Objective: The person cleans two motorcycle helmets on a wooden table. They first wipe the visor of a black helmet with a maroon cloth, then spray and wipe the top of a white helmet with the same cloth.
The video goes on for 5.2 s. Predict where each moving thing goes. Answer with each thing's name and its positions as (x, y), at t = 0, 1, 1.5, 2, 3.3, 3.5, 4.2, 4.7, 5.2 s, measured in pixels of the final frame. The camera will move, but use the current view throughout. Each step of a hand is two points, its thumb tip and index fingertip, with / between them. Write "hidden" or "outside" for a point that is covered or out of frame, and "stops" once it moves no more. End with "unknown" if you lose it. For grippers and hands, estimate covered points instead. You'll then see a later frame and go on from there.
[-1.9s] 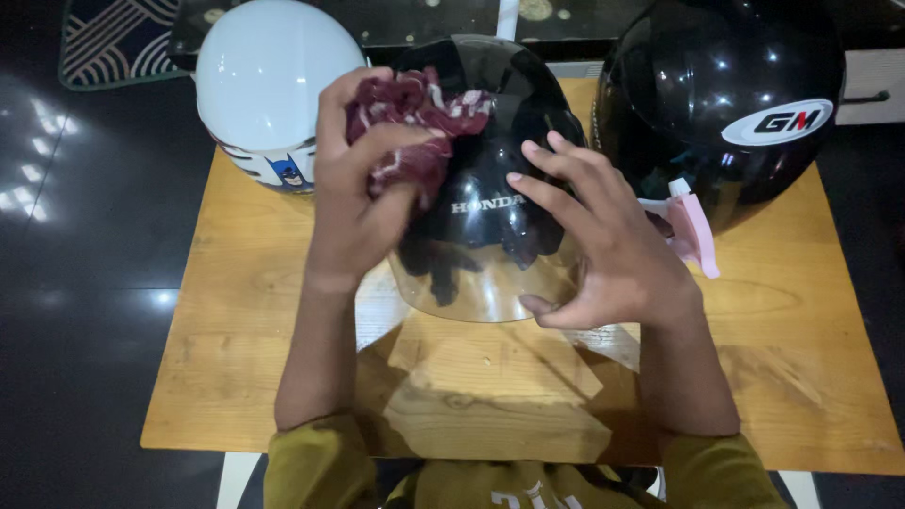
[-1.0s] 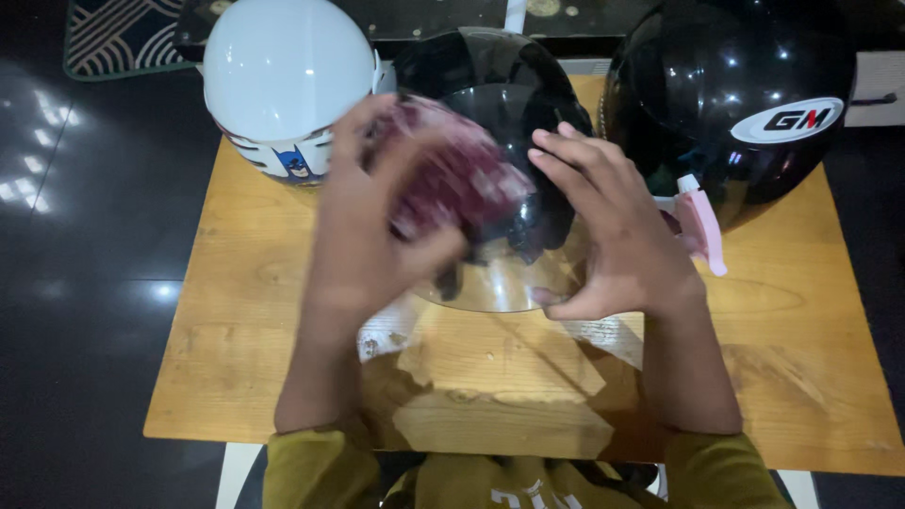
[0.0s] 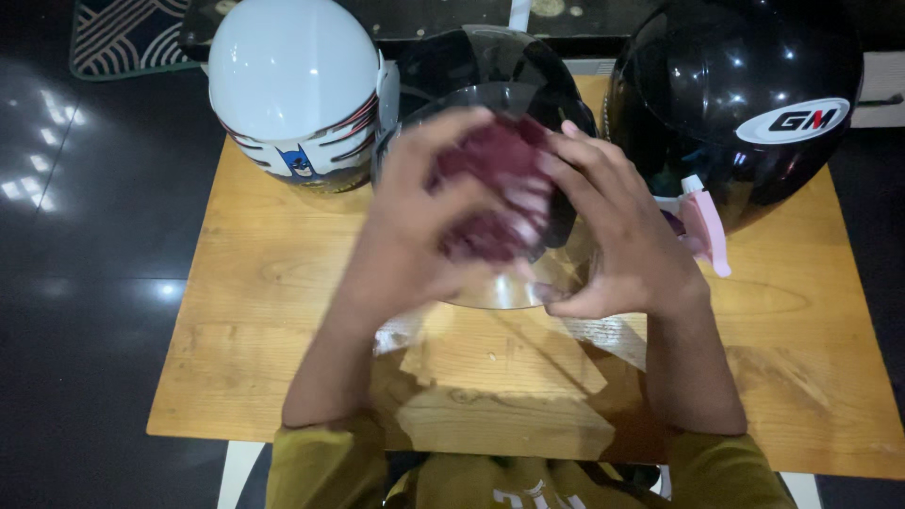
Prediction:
maroon checked cloth: (492, 188) (437, 130) (470, 175) (501, 209) (478, 202) (476, 191) (429, 134) (469, 183) (486, 213)
left hand: (528, 276)/(502, 211) (479, 203)/(412, 83) (489, 219)/(476, 146) (500, 255)/(495, 185) (502, 264)/(509, 168) (488, 237)/(478, 153) (469, 196)/(451, 98) (470, 226)/(468, 145) (482, 261)/(491, 181)
right hand: (541, 295)/(539, 155) (535, 289)/(534, 153) (538, 286)/(533, 152) (530, 291)/(526, 172) (534, 282)/(537, 150) stops

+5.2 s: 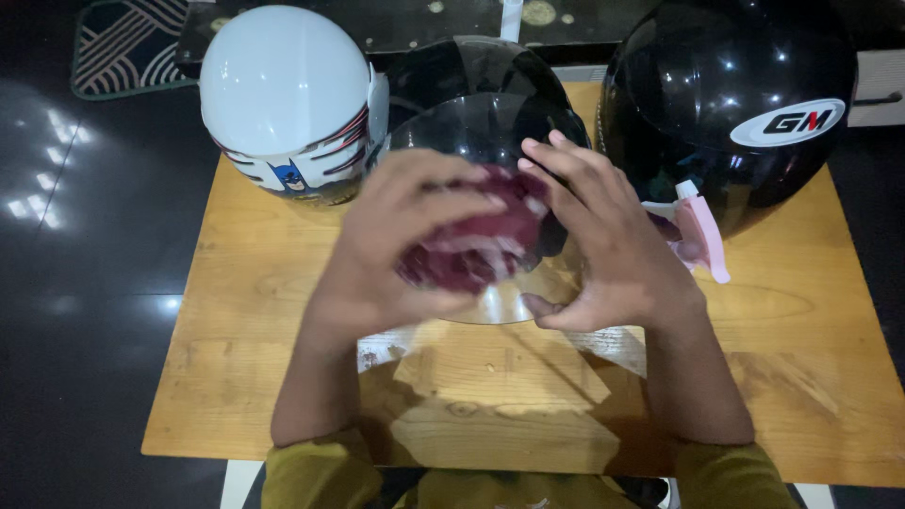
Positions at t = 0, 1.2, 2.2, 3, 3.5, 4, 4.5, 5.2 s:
maroon checked cloth: (474, 230) (485, 254) (424, 144) (386, 128) (397, 132) (439, 157) (494, 215) (410, 147)
left hand: (473, 278)/(476, 200) (482, 304)/(489, 226) (468, 199)/(435, 111) (419, 177)/(388, 98) (434, 181)/(403, 99) (483, 207)/(439, 137) (507, 263)/(480, 169) (463, 179)/(422, 116)
right hand: (523, 298)/(520, 167) (512, 344)/(517, 166) (510, 329)/(519, 161) (514, 336)/(519, 165) (515, 334)/(577, 131) (513, 310)/(585, 133) (518, 299)/(522, 164) (492, 340)/(551, 157)

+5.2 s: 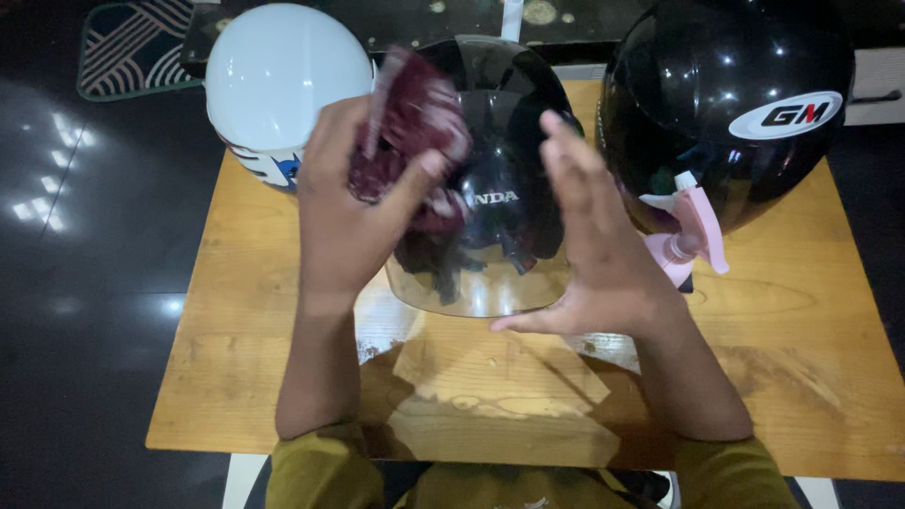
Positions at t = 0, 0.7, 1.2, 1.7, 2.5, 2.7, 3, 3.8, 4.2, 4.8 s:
maroon checked cloth: (412, 139) (561, 236) (557, 225) (554, 188) (561, 179) (580, 175) (572, 215) (581, 178) (599, 211) (572, 214)
black Honda helmet with clear visor: (479, 173) (469, 177) (474, 179) (469, 177) (472, 173) (476, 172) (473, 172) (466, 186) (471, 190) (464, 193)
left hand: (463, 170)/(423, 109) (525, 416)/(472, 207) (496, 327)/(486, 157) (480, 328)/(490, 165) (485, 323)/(493, 155) (488, 319)/(494, 154) (476, 320)/(495, 159) (460, 337)/(493, 192) (459, 337)/(496, 197) (460, 343)/(496, 200)
right hand: (492, 332)/(550, 148) (496, 274)/(524, 192) (530, 302)/(564, 211) (535, 224)/(610, 132) (534, 241)/(549, 198) (549, 226)/(567, 205) (551, 266)/(587, 248) (510, 226)/(572, 114) (559, 231)/(591, 156) (543, 219)/(599, 205)

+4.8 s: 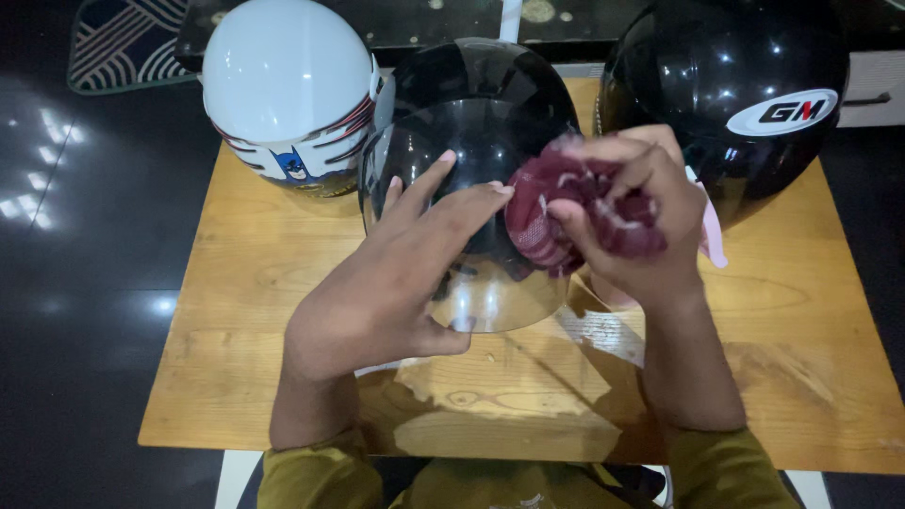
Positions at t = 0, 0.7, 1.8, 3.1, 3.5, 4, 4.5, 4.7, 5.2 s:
maroon checked cloth: (580, 206) (605, 192) (581, 186) (598, 146) (607, 134) (584, 175) (597, 181) (615, 138) (593, 187)
black Honda helmet with clear visor: (474, 182) (480, 176) (480, 172) (487, 163) (486, 159) (482, 162) (481, 179) stops
left hand: (465, 334)/(505, 191) (470, 316)/(511, 189) (472, 314)/(511, 186) (485, 312)/(509, 171) (497, 319)/(508, 166) (492, 317)/(508, 168) (468, 339)/(505, 177) (481, 341)/(506, 188) (479, 348)/(507, 198)
right hand: (550, 211)/(607, 198) (556, 232)/(577, 173) (548, 229)/(548, 173) (551, 181)/(577, 139) (574, 162)/(590, 141) (573, 207)/(582, 188) (567, 216)/(586, 181) (578, 173)/(603, 134) (570, 215)/(583, 150)

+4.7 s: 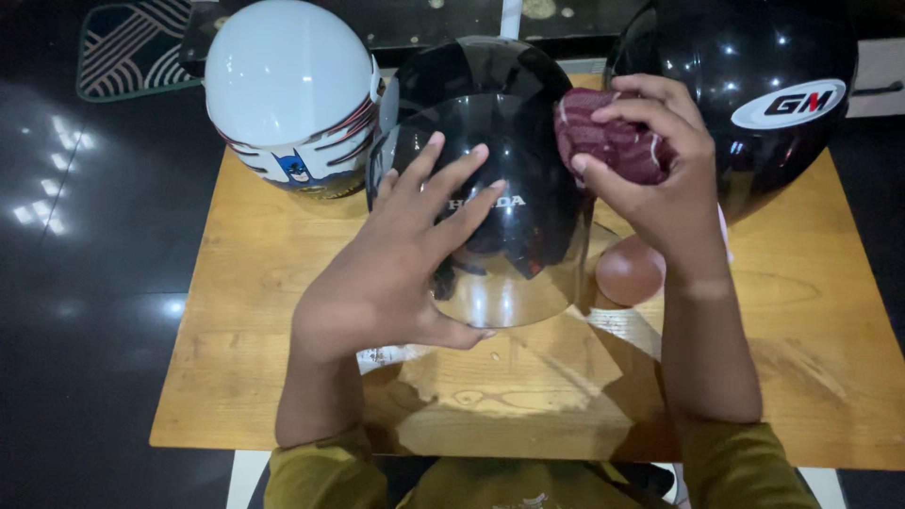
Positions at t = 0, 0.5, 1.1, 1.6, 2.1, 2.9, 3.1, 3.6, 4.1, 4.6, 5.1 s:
maroon checked cloth: (611, 139) (590, 187) (609, 144) (595, 190) (588, 223) (568, 222) (606, 153) (594, 183) (580, 201) (568, 235) (560, 254)
right hand: (575, 173)/(599, 135) (567, 215)/(579, 151) (574, 190)/(583, 117) (575, 240)/(579, 177) (556, 256)/(579, 196) (542, 252)/(562, 214) (568, 180)/(595, 136) (544, 217)/(570, 164) (542, 246)/(566, 200) (543, 275)/(563, 236) (536, 292)/(549, 243)

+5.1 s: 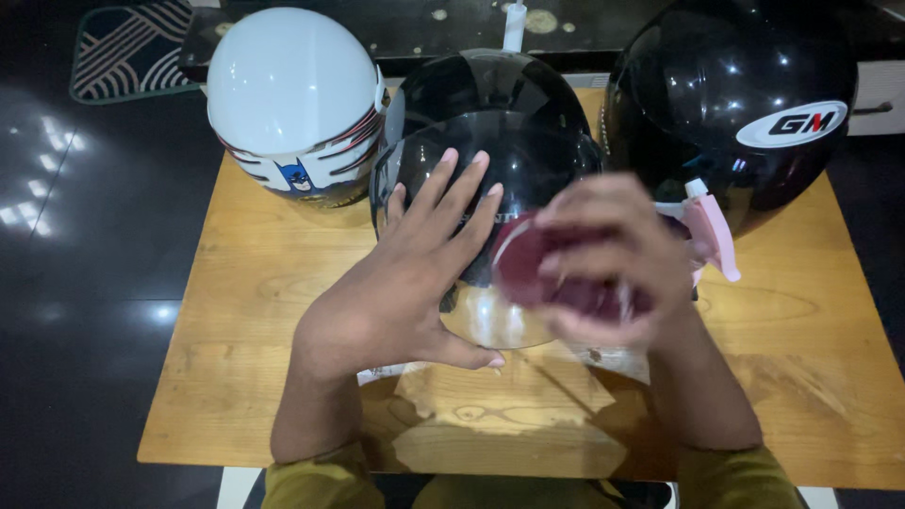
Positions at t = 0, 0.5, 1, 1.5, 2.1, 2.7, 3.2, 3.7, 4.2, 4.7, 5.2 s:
maroon checked cloth: (566, 269) (600, 183) (602, 165) (580, 206) (581, 203) (526, 157) (509, 252) (485, 239) (450, 245) (570, 189) (580, 188)
left hand: (491, 372)/(495, 190) (490, 373)/(494, 194) (482, 367)/(450, 166) (447, 360)/(445, 166) (460, 322)/(437, 154) (468, 318)/(416, 140) (471, 309)/(426, 144) (471, 343)/(439, 250) (477, 372)/(431, 231) (451, 339)/(467, 199) (452, 346)/(474, 206)
right hand: (540, 307)/(555, 258) (556, 214)/(584, 169) (570, 192)/(593, 148) (556, 234)/(573, 191) (547, 231)/(565, 183) (484, 197)/(495, 151) (484, 268)/(490, 231) (474, 271)/(482, 235) (441, 269)/(408, 229) (536, 226)/(553, 185) (551, 223)/(575, 181)

